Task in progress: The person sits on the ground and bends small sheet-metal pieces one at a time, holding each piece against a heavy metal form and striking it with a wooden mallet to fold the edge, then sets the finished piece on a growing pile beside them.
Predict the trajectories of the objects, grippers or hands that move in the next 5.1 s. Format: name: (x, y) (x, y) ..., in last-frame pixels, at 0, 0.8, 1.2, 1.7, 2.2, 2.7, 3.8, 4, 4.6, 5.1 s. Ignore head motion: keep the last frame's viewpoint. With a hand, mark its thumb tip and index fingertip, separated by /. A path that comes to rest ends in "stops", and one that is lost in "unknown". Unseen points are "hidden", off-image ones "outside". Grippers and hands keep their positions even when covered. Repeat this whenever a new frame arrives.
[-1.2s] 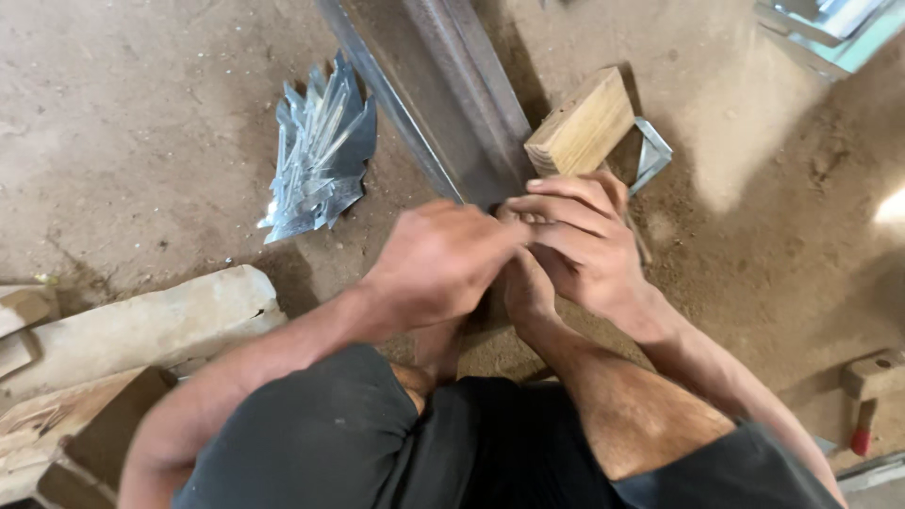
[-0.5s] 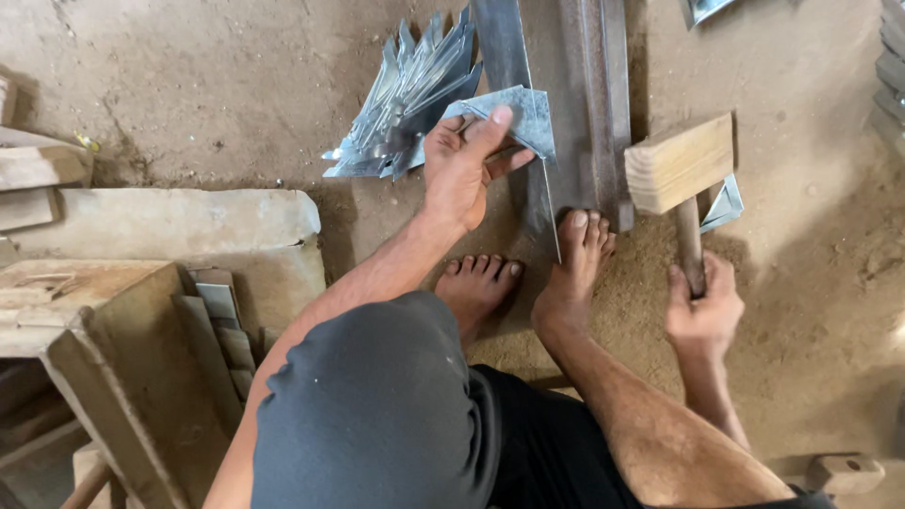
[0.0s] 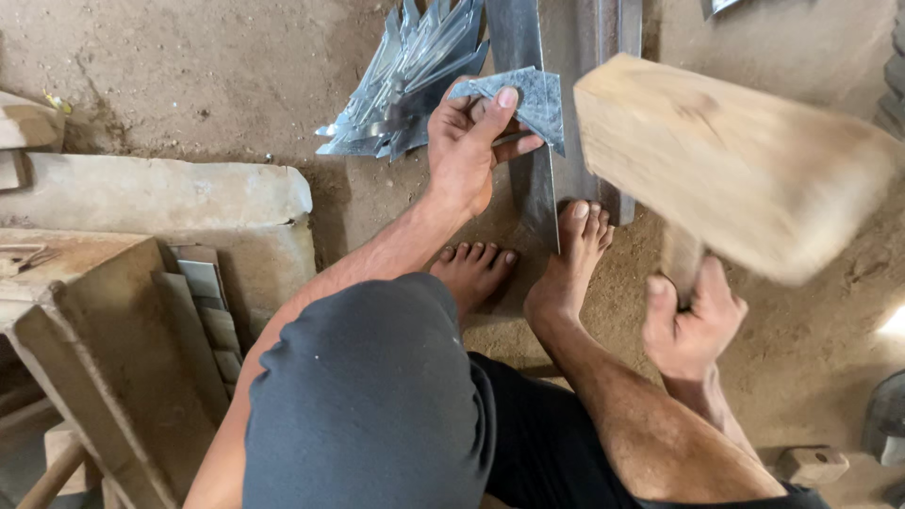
wooden mallet: (721, 177) (838, 150) (790, 106) outside (679, 112) (898, 326) (879, 131) (634, 112) (660, 92) (823, 127)
left hand: (508, 96)/(502, 102) (511, 91)/(505, 91) (512, 88)/(508, 89) (514, 90)/(512, 89) (510, 90)/(513, 90) (526, 89)/(502, 52) (532, 95)/(492, 66) (532, 94)/(495, 66) (531, 93)/(504, 62) (559, 105)/(527, 72)
right hand: (657, 275)/(661, 277) (724, 285)/(698, 279) (690, 256)/(664, 257) (738, 292)/(694, 272) (696, 239)/(647, 259) (586, 242)/(599, 206) (725, 254)/(672, 260) (669, 239)/(633, 264) (676, 225)/(640, 251) (690, 234)/(656, 245)

